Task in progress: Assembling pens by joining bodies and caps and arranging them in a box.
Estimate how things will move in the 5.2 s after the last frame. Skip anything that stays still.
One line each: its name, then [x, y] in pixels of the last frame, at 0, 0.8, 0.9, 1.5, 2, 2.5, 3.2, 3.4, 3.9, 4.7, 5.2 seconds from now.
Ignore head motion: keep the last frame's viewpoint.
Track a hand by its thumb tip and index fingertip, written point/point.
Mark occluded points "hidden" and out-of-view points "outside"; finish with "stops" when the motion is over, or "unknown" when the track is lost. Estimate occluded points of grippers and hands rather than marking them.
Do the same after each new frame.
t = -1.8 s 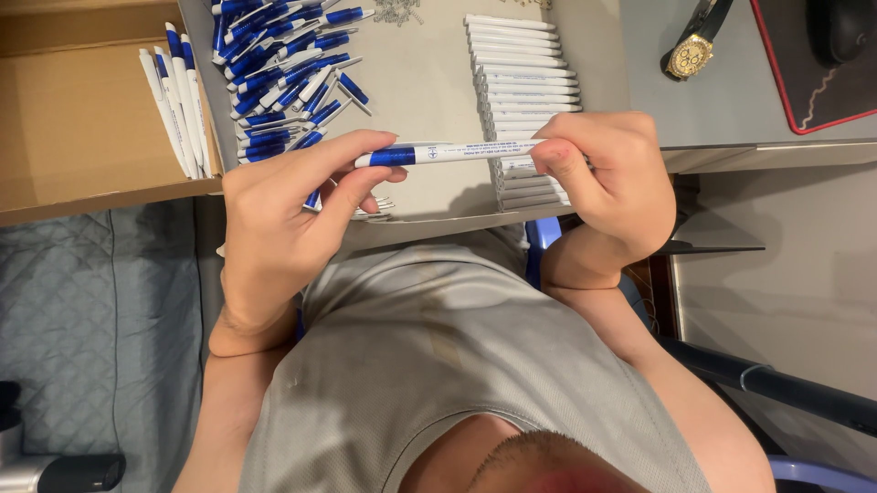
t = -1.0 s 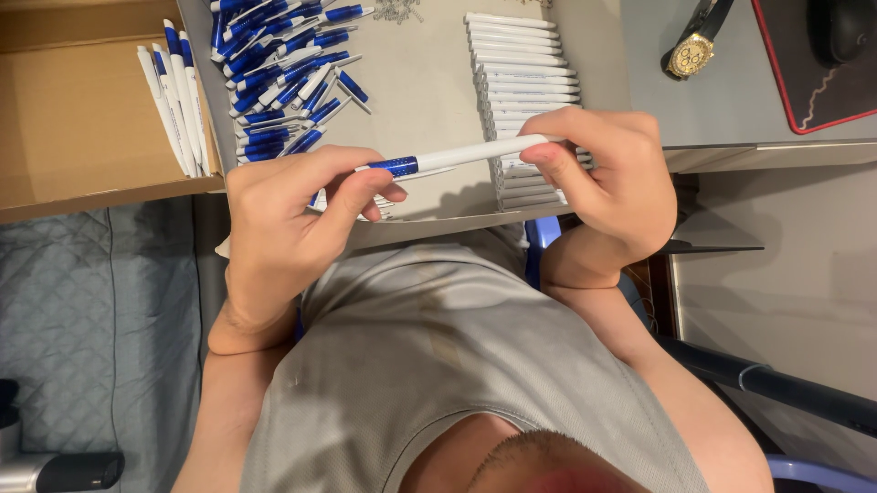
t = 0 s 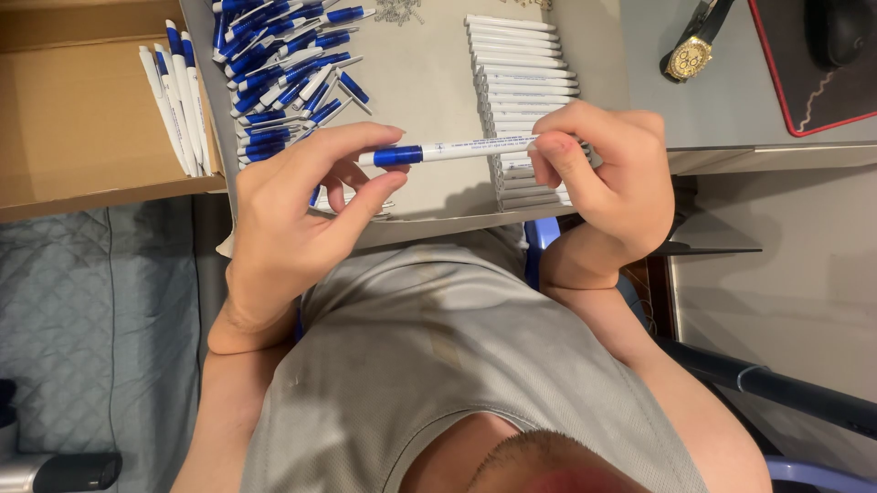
left hand: [399, 172]/[392, 143] [391, 165]/[393, 159] [392, 166]/[393, 165] [383, 165]/[385, 191] [395, 169]/[395, 141] [400, 174]/[400, 162] [392, 172]/[398, 183] [404, 180]/[403, 145] [404, 176]/[403, 161] [394, 174]/[394, 188] [409, 187]/[402, 147]
right hand: [550, 124]/[545, 163] [550, 126]/[538, 158] [546, 128]/[537, 155] [522, 141]/[528, 144] [550, 127]/[542, 166] [542, 130]/[534, 156] [522, 143]/[528, 143] [538, 135]/[536, 152] [550, 127]/[544, 171] [518, 147]/[528, 145] [539, 141]/[535, 158]

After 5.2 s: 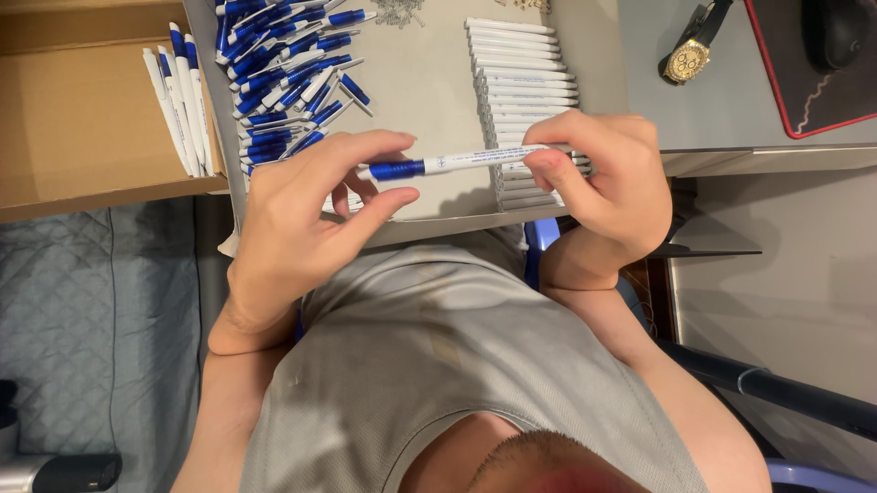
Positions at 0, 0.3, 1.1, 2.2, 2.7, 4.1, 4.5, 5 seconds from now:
blue and white pen cap with clip: [393, 170] [395, 176] [400, 177] [398, 175] [397, 176] [408, 182] stops
white printed pen barrel: [495, 156] [495, 159] [495, 161] [495, 164] [496, 160] [490, 167] [474, 166] [472, 165]
left hand: [410, 188]/[403, 148] [411, 189]/[406, 166] [404, 182]/[402, 180] [402, 183]/[407, 166] [405, 186]/[399, 181] [422, 187]/[426, 173] stops
right hand: [539, 143]/[535, 159] [545, 137]/[537, 167] [519, 154]/[524, 152] [540, 141]/[532, 178] [525, 153]/[526, 157] [500, 174]/[492, 156] [500, 166]/[486, 156] [491, 157]/[480, 148]

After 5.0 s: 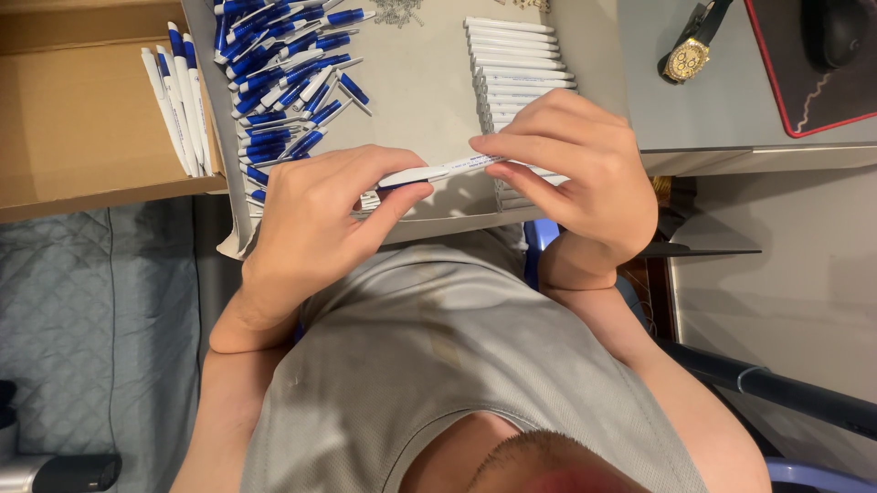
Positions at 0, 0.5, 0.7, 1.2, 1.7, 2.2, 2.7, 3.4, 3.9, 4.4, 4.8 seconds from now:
blue and white pen cap with clip: [406, 177] [409, 170] [416, 170] [417, 172] [406, 173] [407, 170] [405, 180] [391, 195] [314, 199] [305, 185] [324, 194]
white printed pen barrel: [470, 164] [469, 156] [459, 166] [462, 168] [453, 168] [454, 170] [458, 174] [483, 178] [501, 181] stops
thin white ink refill: hidden hidden hidden hidden hidden hidden [443, 175] [438, 177] [404, 175] [402, 166] [407, 174]
left hand: [424, 182]/[420, 173] [429, 169]/[423, 165] [434, 170]/[432, 163] [435, 172]/[428, 166] [419, 171]/[426, 165] [414, 176]/[419, 171] [433, 180]/[430, 174] [414, 181]/[421, 186] [324, 184]/[349, 190] [325, 168]/[343, 172] [330, 172]/[354, 187]
right hand: [489, 156]/[478, 147] [488, 146]/[473, 141] [474, 156]/[453, 153] [457, 163]/[449, 154] [460, 155]/[444, 154] [460, 158]/[454, 165] [455, 162]/[454, 168] [458, 164]/[446, 171] [465, 154]/[459, 169] [474, 147]/[470, 165] [472, 150]/[468, 170]

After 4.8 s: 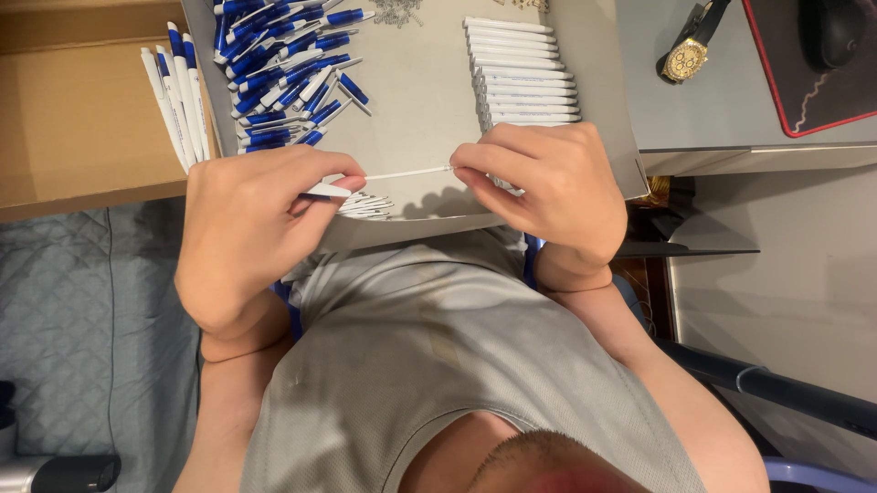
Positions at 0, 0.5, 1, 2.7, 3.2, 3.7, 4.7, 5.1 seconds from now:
blue and white pen cap with clip: [323, 192] [276, 179] [261, 199] [299, 170] [302, 171] [299, 169] [331, 178] [338, 164]
white printed pen barrel: [500, 181] [506, 161] [502, 164] hidden hidden hidden [492, 120] [493, 145]
thin white ink refill: [407, 173] [362, 173] hidden hidden hidden hidden hidden hidden
left hand: [330, 171]/[354, 185] [279, 163]/[300, 175] [251, 194]/[283, 195] [294, 168]/[313, 178] [298, 171]/[317, 178] [296, 170]/[312, 177] [333, 180]/[325, 177] [336, 174]/[337, 158]
right hand: [472, 148]/[467, 169] [494, 138]/[479, 154] [491, 140]/[474, 155] unknown

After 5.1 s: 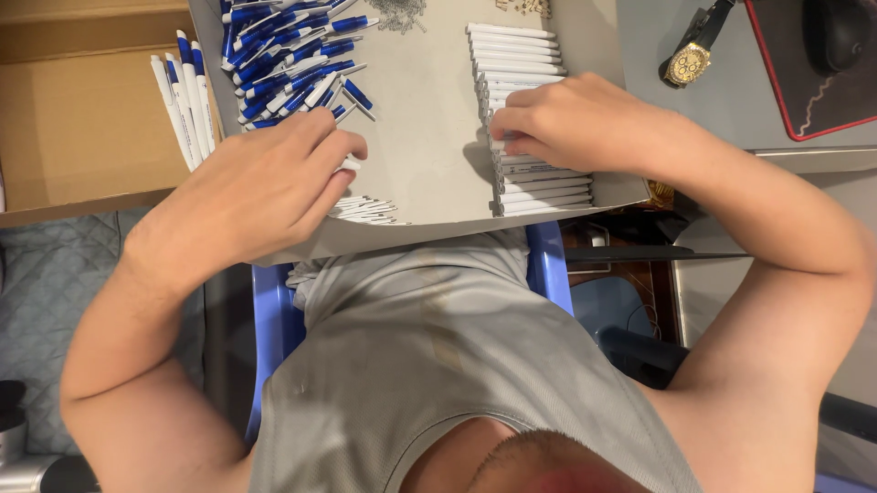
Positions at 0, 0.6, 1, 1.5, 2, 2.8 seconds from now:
blue and white pen cap with clip: [349, 163] [368, 165] [376, 171] [381, 169] [431, 146] [431, 149]
white printed pen barrel: [502, 145] [512, 187] [516, 209] hidden hidden hidden
left hand: [348, 172]/[348, 157] [346, 176]/[366, 153] [352, 181]/[375, 163] [355, 178]/[377, 164] [351, 154]/[415, 127] [403, 140]/[427, 153]
right hand: [511, 143]/[507, 137] [519, 188]/[523, 181] [531, 214]/[542, 202] [524, 211]/[545, 194] [467, 141]/[425, 146] [449, 161]/[412, 169]

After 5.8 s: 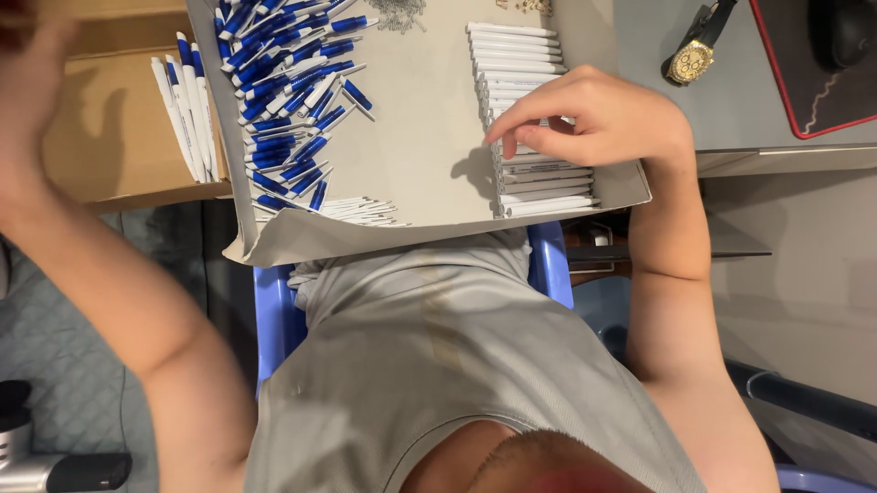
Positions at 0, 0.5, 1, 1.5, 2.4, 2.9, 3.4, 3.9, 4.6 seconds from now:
assembled white pen with blue cap: [174, 120] [174, 120] [174, 120] [174, 120] [172, 122] [163, 118] [143, 118] [61, 41] [396, 174]
left hand: [60, 15]/[39, 18] [91, 117]/[51, 103] [73, 117]/[39, 108] [172, 111]/[168, 118] [170, 114]/[163, 114] [148, 113]/[154, 109] [132, 117]/[134, 104] [57, 60]/[78, 96] [406, 176]/[387, 172]
right hand: [519, 129]/[488, 142] [514, 138]/[493, 144] [517, 138]/[492, 145] [516, 140]/[492, 145] [535, 124]/[511, 123] [586, 129]/[557, 125] [546, 138]/[519, 135] [531, 141]/[507, 139] [495, 169]/[481, 138]

